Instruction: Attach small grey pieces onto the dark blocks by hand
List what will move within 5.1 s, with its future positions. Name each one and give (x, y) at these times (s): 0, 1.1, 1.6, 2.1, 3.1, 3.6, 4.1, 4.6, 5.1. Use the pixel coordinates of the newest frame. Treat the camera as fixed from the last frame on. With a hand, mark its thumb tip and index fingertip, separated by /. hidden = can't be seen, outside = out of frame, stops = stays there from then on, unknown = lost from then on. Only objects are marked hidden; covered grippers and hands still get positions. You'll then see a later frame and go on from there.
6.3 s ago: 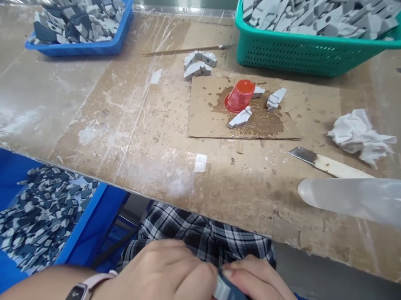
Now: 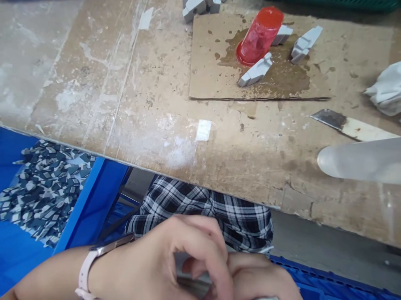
dark block with grey pieces: hidden (219, 273) (216, 276) (219, 258) (225, 245) (228, 251) (217, 241) (210, 230) (213, 234)
left hand: outside (217, 280)/(217, 264) (201, 279)/(211, 274) (217, 280)/(207, 247) (249, 289)/(248, 234) (250, 286)/(233, 255) (226, 254)/(227, 250) (220, 248)/(220, 240) (225, 257)/(218, 234)

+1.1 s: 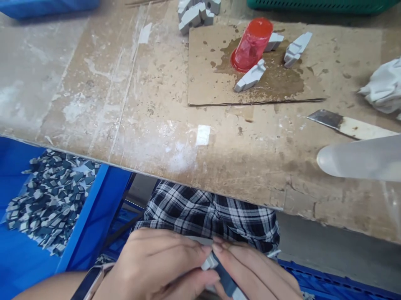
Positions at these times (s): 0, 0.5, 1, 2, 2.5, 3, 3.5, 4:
dark block with grey pieces: (224, 277) (222, 281) (224, 263) (229, 249) (232, 255) (221, 244) (214, 233) (217, 238)
left hand: (222, 285)/(222, 268) (207, 284)/(216, 279) (222, 285)/(211, 251) (255, 293)/(252, 237) (255, 290)/(237, 258) (231, 258)/(232, 254) (225, 252)/(224, 243) (230, 260)/(222, 237)

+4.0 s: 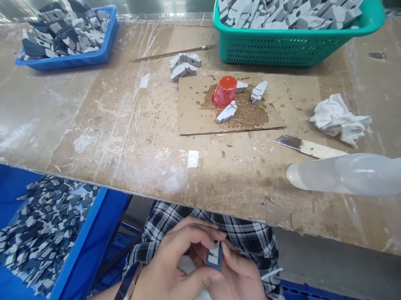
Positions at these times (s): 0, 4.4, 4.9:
dark block with grey pieces: (214, 256) (216, 275) (207, 295)
left hand: (226, 278)/(218, 255) (201, 253)/(191, 284) outside/(192, 282)

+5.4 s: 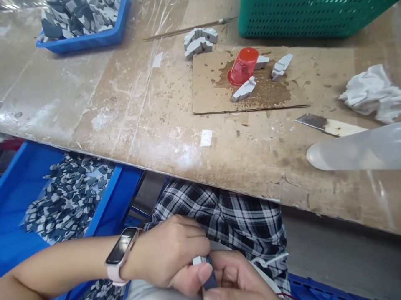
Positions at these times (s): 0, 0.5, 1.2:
dark block with grey pieces: (206, 273) (201, 278) (194, 275)
left hand: (215, 275)/(195, 275) (206, 269)/(186, 273) (197, 287)/(182, 265)

